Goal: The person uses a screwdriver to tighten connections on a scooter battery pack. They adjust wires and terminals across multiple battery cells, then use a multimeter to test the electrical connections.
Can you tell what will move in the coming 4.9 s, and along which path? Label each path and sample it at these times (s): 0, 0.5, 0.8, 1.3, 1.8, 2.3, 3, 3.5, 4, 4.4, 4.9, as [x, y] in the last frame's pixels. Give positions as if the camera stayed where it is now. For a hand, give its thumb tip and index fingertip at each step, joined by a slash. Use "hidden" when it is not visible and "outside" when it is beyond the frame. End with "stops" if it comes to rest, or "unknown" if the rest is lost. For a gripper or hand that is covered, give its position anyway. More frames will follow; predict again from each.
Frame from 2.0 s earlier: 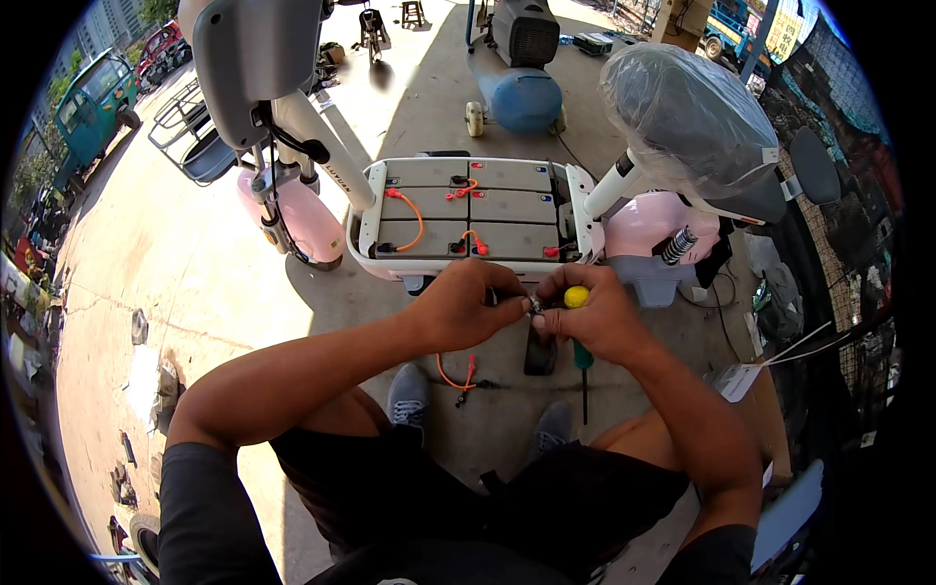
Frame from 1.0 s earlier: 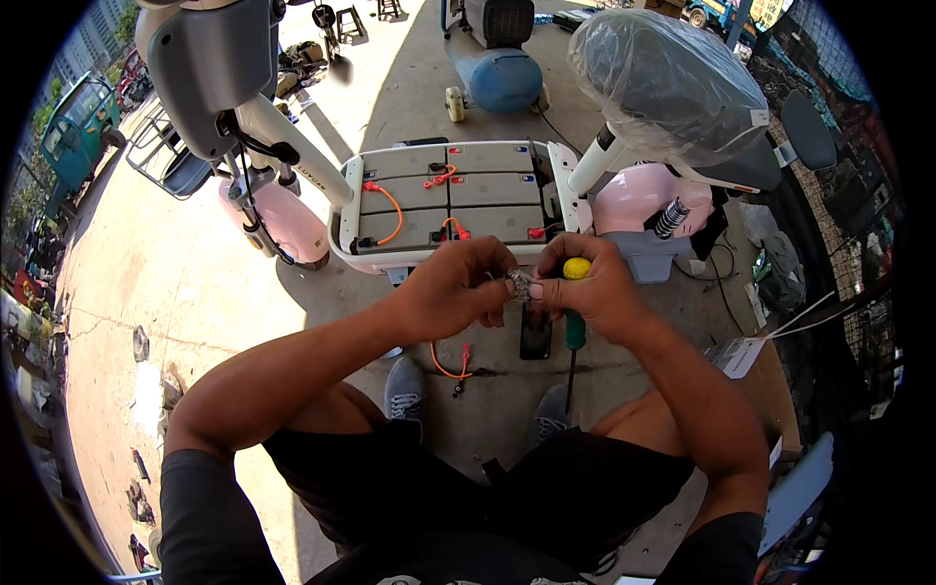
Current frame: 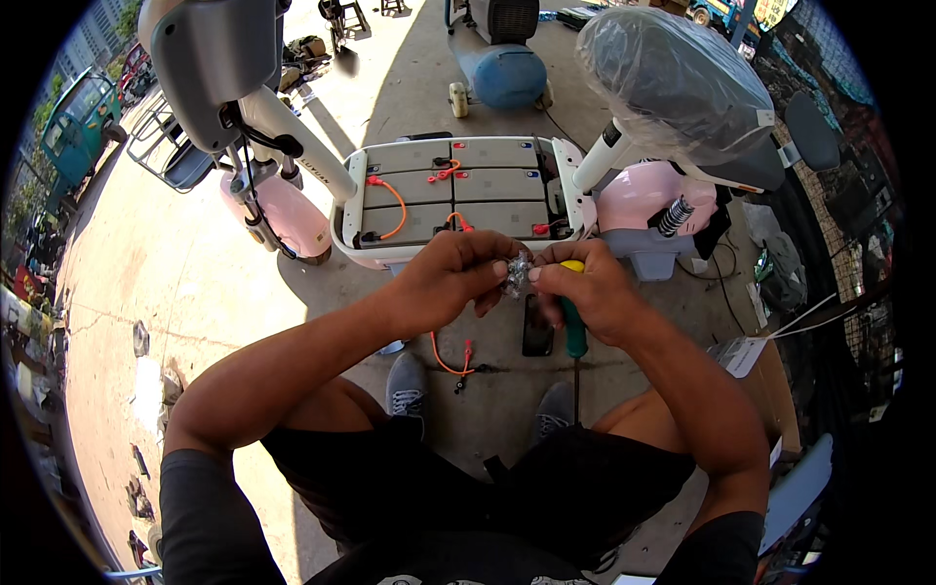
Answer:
green-handled screwdriver with yellow cap: [576, 339] [569, 343] [574, 344] [568, 342] [546, 343] [535, 351] [529, 355] [530, 357] stops
small bunch of silver screws: [518, 273] [512, 268] [518, 270] [521, 264] [514, 263] [510, 272] [500, 277] [504, 277] [502, 280] stops
left hand: [508, 273]/[526, 263] [510, 291]/[514, 264] [509, 288]/[518, 282] [511, 271]/[519, 290] [505, 276]/[514, 272] [494, 281]/[507, 262] [488, 274]/[497, 268] [486, 273]/[488, 268] [487, 270]/[489, 267] [484, 267]/[488, 261] [491, 272]/[490, 270]
right hand: [532, 274]/[532, 286] [526, 274]/[529, 292] [534, 270]/[543, 293] [542, 256]/[540, 275] [527, 253]/[515, 267] [520, 248]/[500, 261] [513, 244]/[492, 267] [513, 240]/[491, 271] [516, 239]/[492, 268] [505, 254]/[490, 268] [504, 256]/[489, 276]

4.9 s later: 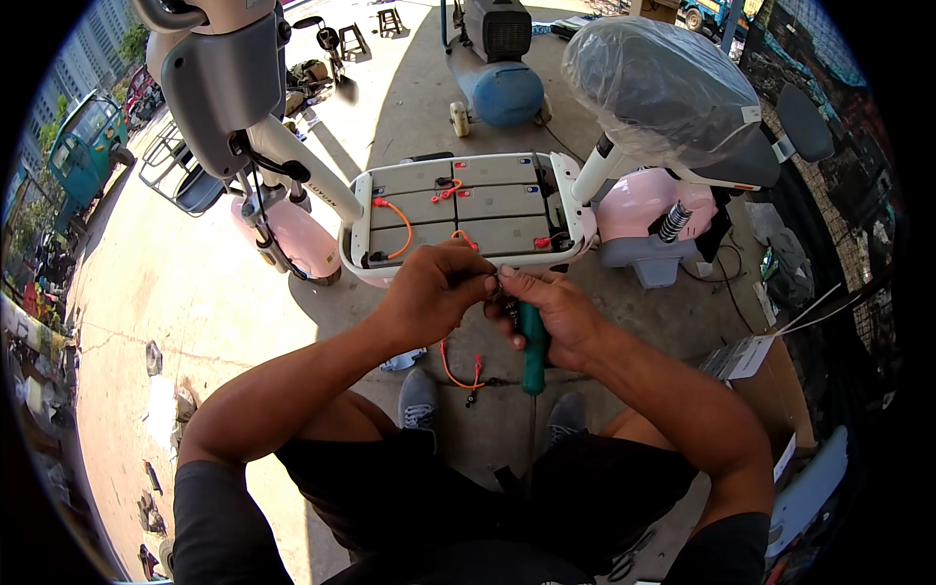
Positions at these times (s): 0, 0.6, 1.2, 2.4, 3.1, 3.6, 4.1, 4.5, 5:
green-handled screwdriver with yellow cap: [535, 370] [536, 369] [533, 370] [522, 356] [507, 362] [589, 319] [613, 316] [619, 308] [615, 304]
small bunch of silver screws: [500, 295] [497, 293] [491, 299] [495, 298] [469, 304] [362, 288] [358, 321] [356, 338] [354, 354]
left hand: [491, 285]/[491, 283] [485, 288]/[476, 287] [479, 288]/[472, 288] [471, 271]/[502, 294] [450, 243]/[487, 268] [370, 278]/[380, 284] [353, 375]/[361, 369] [360, 359]/[364, 350] [345, 354]/[347, 346]
right hand: [503, 269]/[490, 289] [500, 271]/[489, 289] [494, 288]/[482, 296] [496, 277]/[483, 282] [479, 286]/[453, 271] [596, 237]/[568, 232] [607, 256]/[596, 261] [611, 250]/[603, 258] [604, 248]/[600, 259]

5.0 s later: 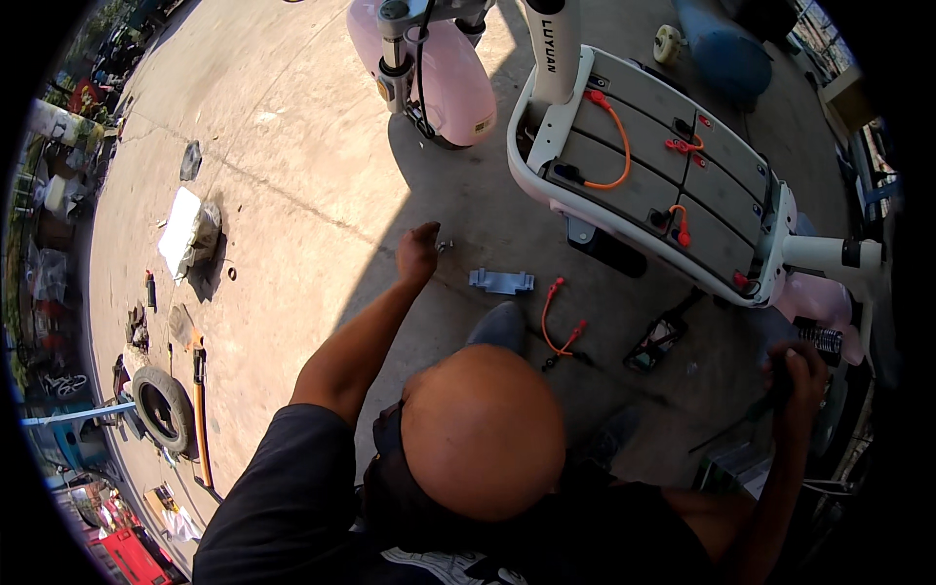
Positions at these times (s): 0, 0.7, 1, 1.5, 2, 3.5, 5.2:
left hand: [429, 236]/[434, 227] [550, 237]/[526, 236] [700, 490]/[717, 474] [676, 415]/[680, 398] [662, 417]/[673, 404] [658, 409]/[667, 394] [658, 406]/[668, 394]
right hand: [791, 350]/[778, 350] [704, 357]/[716, 360] [663, 353]/[678, 351] [642, 352]/[660, 352] [644, 350]/[661, 348] [656, 343]/[670, 348] [657, 359]/[670, 361]

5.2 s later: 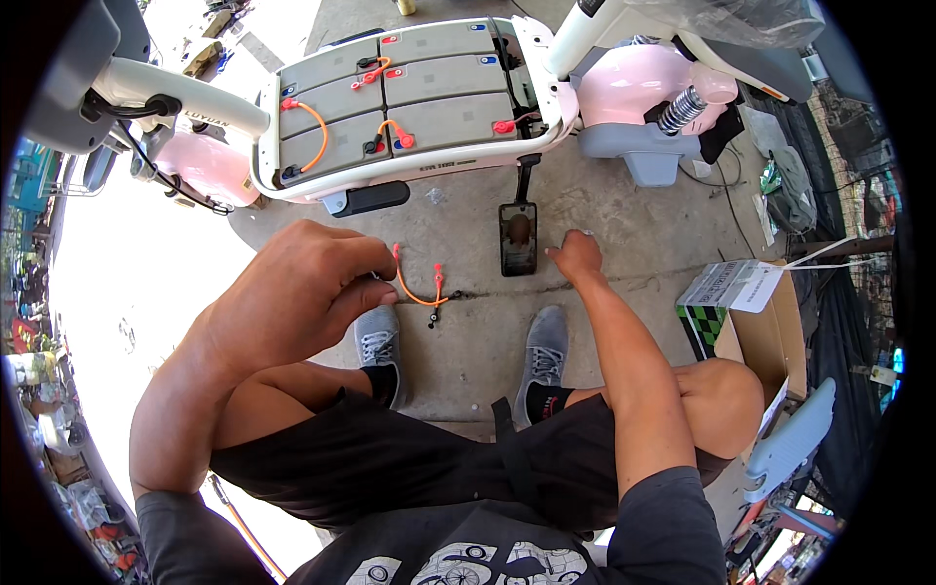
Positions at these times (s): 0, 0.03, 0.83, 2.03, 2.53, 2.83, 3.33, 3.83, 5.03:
left hand: [388, 295]/[385, 279] [388, 295]/[385, 279] [390, 295]/[382, 279] [382, 299]/[377, 280] [383, 298]/[378, 279] [385, 292]/[378, 275] [381, 288]/[374, 275] [378, 285]/[373, 275] [374, 281]/[365, 272]
right hand: [548, 253]/[566, 246] [548, 253]/[566, 246] [546, 254]/[563, 247] [521, 252]/[541, 244] [531, 232]/[549, 230] [538, 237]/[557, 236] [541, 244]/[557, 242] [540, 248]/[557, 244] [546, 250]/[560, 244]

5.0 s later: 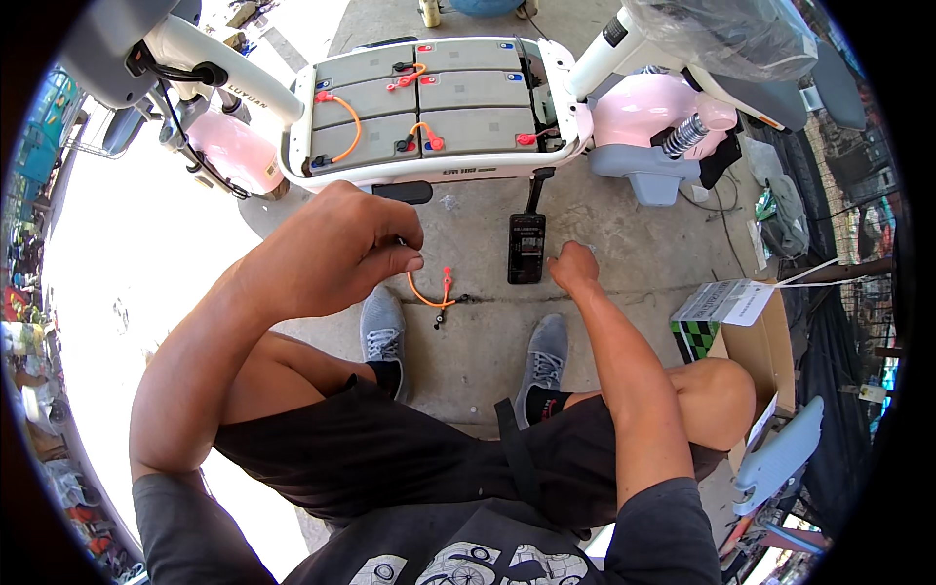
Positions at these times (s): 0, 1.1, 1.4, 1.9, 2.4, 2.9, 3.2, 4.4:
green-handled screwdriver with yellow cap: hidden [649, 239] [647, 234] [632, 192] [636, 169] [622, 146] [618, 144] [609, 139]
left hand: [412, 260]/[404, 252] [424, 265]/[418, 256] [429, 267]/[422, 256] [435, 257]/[431, 251] [415, 224]/[423, 216] [422, 225]/[425, 221] [429, 223]/[428, 220] [430, 190]/[419, 200]
right hand: [550, 261]/[563, 257] [613, 179]/[629, 193] [637, 166]/[641, 182] [662, 113]/[645, 131] [678, 99]/[657, 109] [675, 89]/[648, 106] stops

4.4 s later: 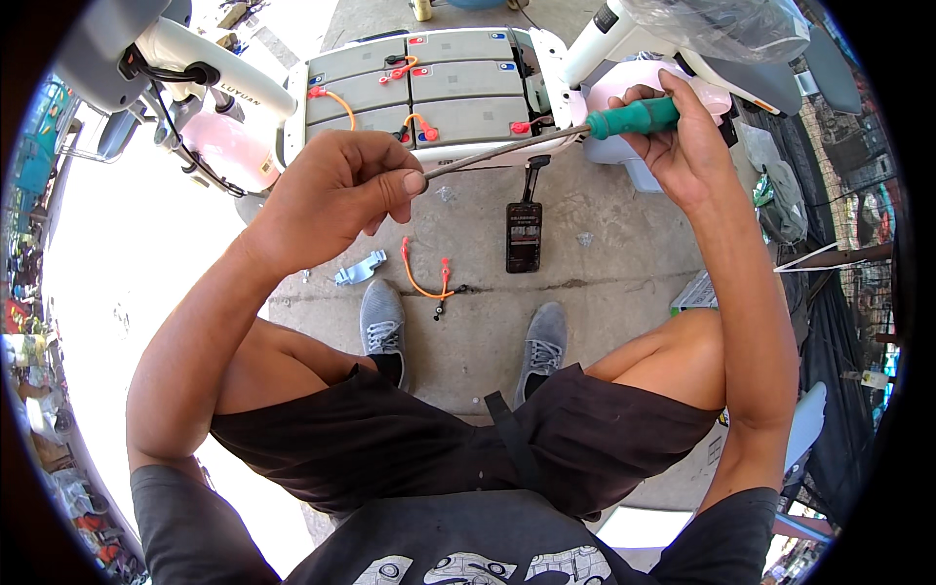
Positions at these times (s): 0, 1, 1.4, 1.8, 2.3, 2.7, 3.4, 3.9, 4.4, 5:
green-handled screwdriver with yellow cap: [603, 124] [577, 103] [576, 99] [568, 97] [561, 99] [556, 113] [546, 138] [542, 140] stops
left hand: [424, 179]/[413, 189] [370, 107]/[377, 141] [356, 94]/[371, 129] [346, 84]/[367, 131] [340, 89]/[360, 127] [330, 81]/[352, 119] [321, 78]/[353, 114] stops
right hand: [660, 71]/[635, 87] [641, 83]/[629, 88] [645, 84]/[628, 86] [646, 88]/[624, 83] [637, 94]/[611, 91] [624, 115]/[602, 107] [595, 145]/[575, 135] [591, 148]/[572, 140] [590, 150]/[568, 145] [588, 150]/[569, 148]

